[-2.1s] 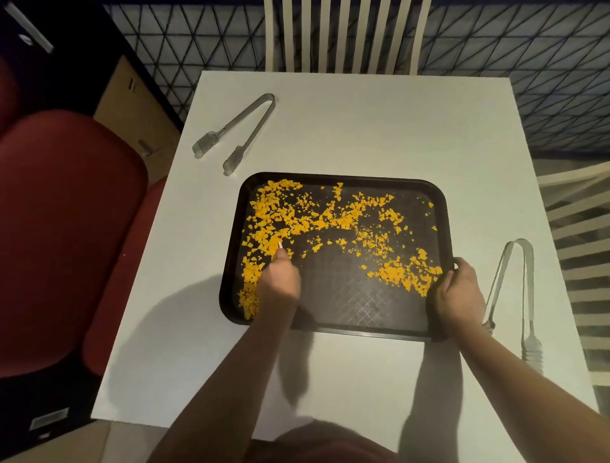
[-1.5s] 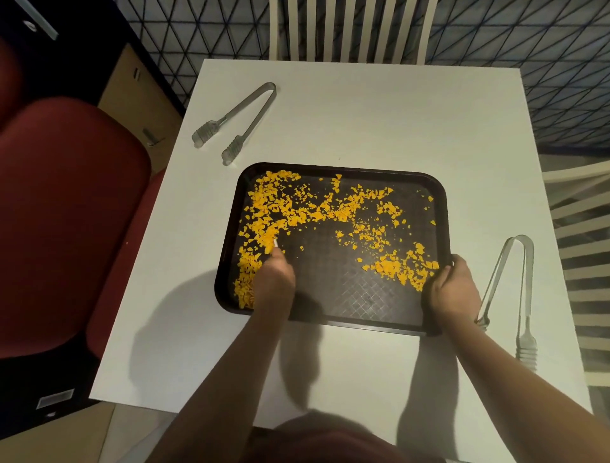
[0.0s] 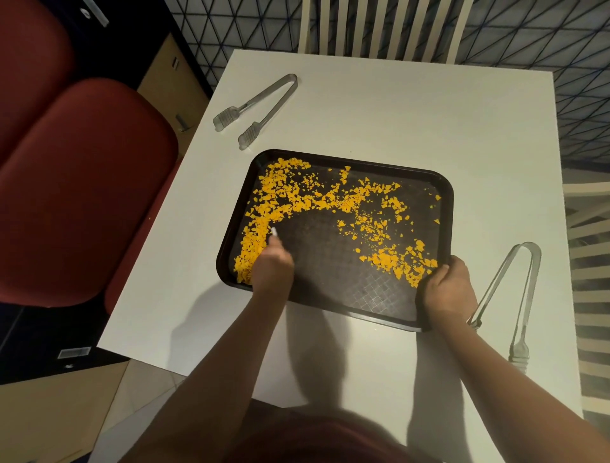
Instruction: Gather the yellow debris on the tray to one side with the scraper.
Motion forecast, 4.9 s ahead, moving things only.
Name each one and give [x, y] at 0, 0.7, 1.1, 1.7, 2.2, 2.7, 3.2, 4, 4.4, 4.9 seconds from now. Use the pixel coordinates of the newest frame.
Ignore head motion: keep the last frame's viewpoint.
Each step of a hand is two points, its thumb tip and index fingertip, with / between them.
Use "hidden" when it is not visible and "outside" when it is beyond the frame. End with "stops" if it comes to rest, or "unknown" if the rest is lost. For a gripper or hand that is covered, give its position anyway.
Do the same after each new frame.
small white scraper: [274, 232] [280, 210] [281, 201] [273, 162] [285, 163] [300, 177] [300, 166] [324, 182] [288, 161] [288, 164]
yellow debris: [262, 221] [265, 215] [272, 184] [269, 217] [266, 219] [267, 220] [266, 222] [266, 227] [267, 224] [266, 230]
left hand: [278, 248]/[276, 243] [283, 227]/[279, 217] [264, 206]/[267, 196] [256, 168]/[261, 164] [267, 165]/[277, 156] [283, 167]/[294, 162] [287, 164]/[295, 158] [311, 175]/[322, 173] [270, 163]/[279, 157] [269, 162]/[278, 159]

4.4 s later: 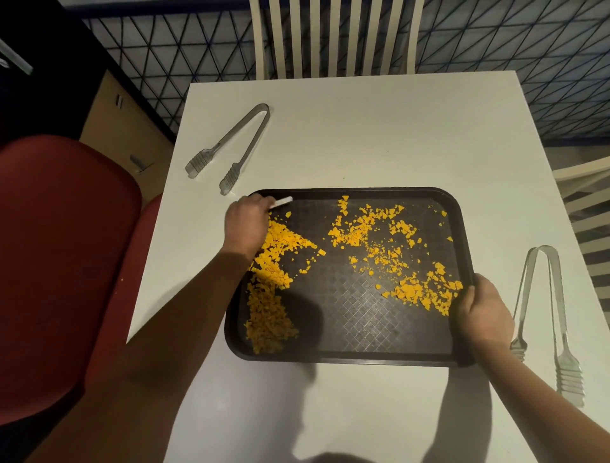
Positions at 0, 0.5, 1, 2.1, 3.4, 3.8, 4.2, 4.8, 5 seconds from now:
small white scraper: [281, 201] [280, 202] [278, 227] [264, 221] [252, 209] [249, 217] [261, 230] [274, 241] [290, 225]
yellow debris: [272, 274] [269, 279] [268, 292] [269, 281] [269, 282] [270, 282] [268, 284] [269, 286] [273, 302]
left hand: [262, 207]/[270, 197] [260, 205]/[268, 199] [258, 233]/[265, 222] [248, 221]/[254, 212] [240, 225]/[241, 219] [244, 236]/[245, 234] [247, 242]/[251, 233] [258, 242]/[268, 234] [276, 235]/[279, 224]

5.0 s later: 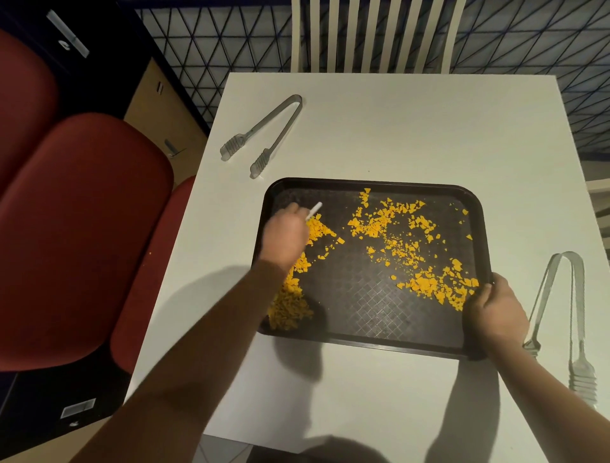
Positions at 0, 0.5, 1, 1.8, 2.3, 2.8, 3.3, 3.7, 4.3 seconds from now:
small white scraper: [314, 210] [324, 216] [349, 216] [303, 194] [310, 214] [304, 207] [307, 242] [311, 220] [304, 237]
yellow debris: [292, 282] [285, 267] [288, 267] [288, 267] [288, 267] [288, 271] [288, 280] stops
left hand: [301, 218]/[303, 209] [320, 234]/[319, 229] [351, 231]/[346, 226] [288, 198]/[294, 192] [298, 215]/[306, 209] [292, 202]/[297, 200] [292, 243]/[300, 237] [297, 219]/[305, 211] [288, 229]/[296, 225]

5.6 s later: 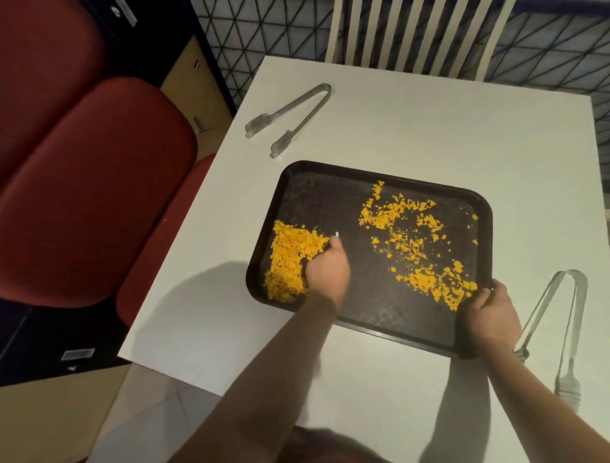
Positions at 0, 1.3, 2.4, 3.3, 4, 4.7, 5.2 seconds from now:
small white scraper: [336, 235] [309, 228] [289, 192] [287, 195] [287, 225] [309, 248] [297, 238]
yellow debris: [291, 258] [283, 258] [285, 260] [288, 260] [288, 263] [281, 251] [279, 242]
left hand: [331, 254]/[331, 245] [311, 249]/[304, 238] [274, 190]/[279, 186] [270, 199]/[278, 190] [272, 219]/[282, 217] [308, 284]/[309, 280] [295, 263]/[305, 258]

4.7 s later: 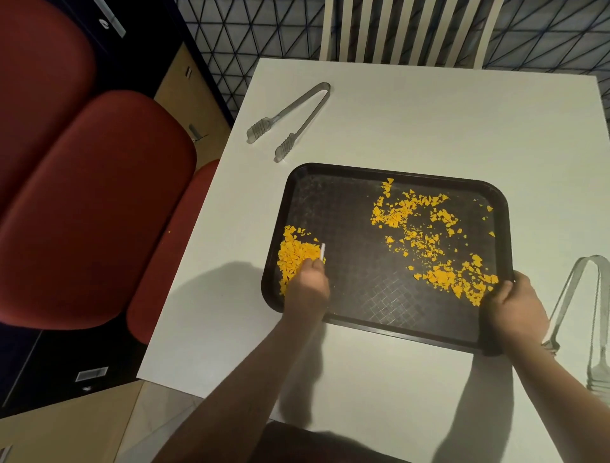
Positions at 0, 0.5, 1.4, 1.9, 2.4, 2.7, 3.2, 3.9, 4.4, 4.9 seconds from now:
small white scraper: [322, 252] [310, 243] [310, 241] [286, 232] [318, 244] [318, 271] [312, 261] [482, 305] [428, 271] [416, 268]
yellow debris: [295, 258] [292, 248] [296, 243] [298, 269] [292, 253] [297, 265] [295, 262] [306, 270] [312, 272] [305, 271]
left hand: [324, 290]/[325, 285] [310, 269]/[319, 263] [301, 254]/[296, 247] [274, 245]/[275, 243] [312, 266]/[311, 258] [322, 306]/[323, 295] [314, 278]/[312, 270] [469, 312]/[465, 304] [426, 292]/[425, 290] [413, 284]/[406, 277]

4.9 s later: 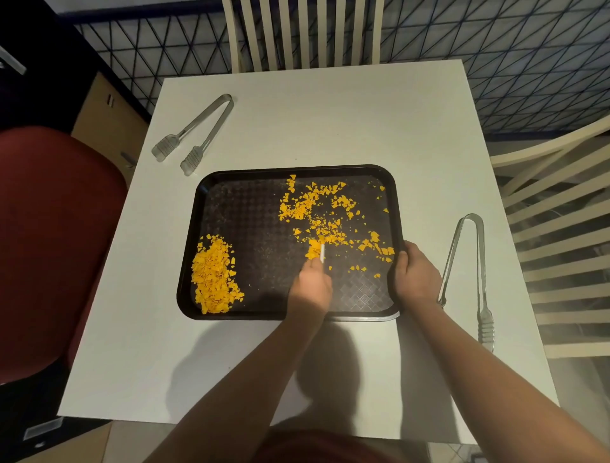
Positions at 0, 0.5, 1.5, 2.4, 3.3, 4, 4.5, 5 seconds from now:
small white scraper: [322, 253] [347, 247] [292, 246] [330, 258] [277, 239] [282, 260] [307, 254] [308, 249]
left hand: [319, 268]/[316, 263] [340, 263]/[337, 259] [296, 260]/[294, 260] [325, 277]/[322, 275] [280, 257]/[278, 256] [281, 277]/[279, 273] [300, 271]/[299, 270] [307, 267]/[306, 264]

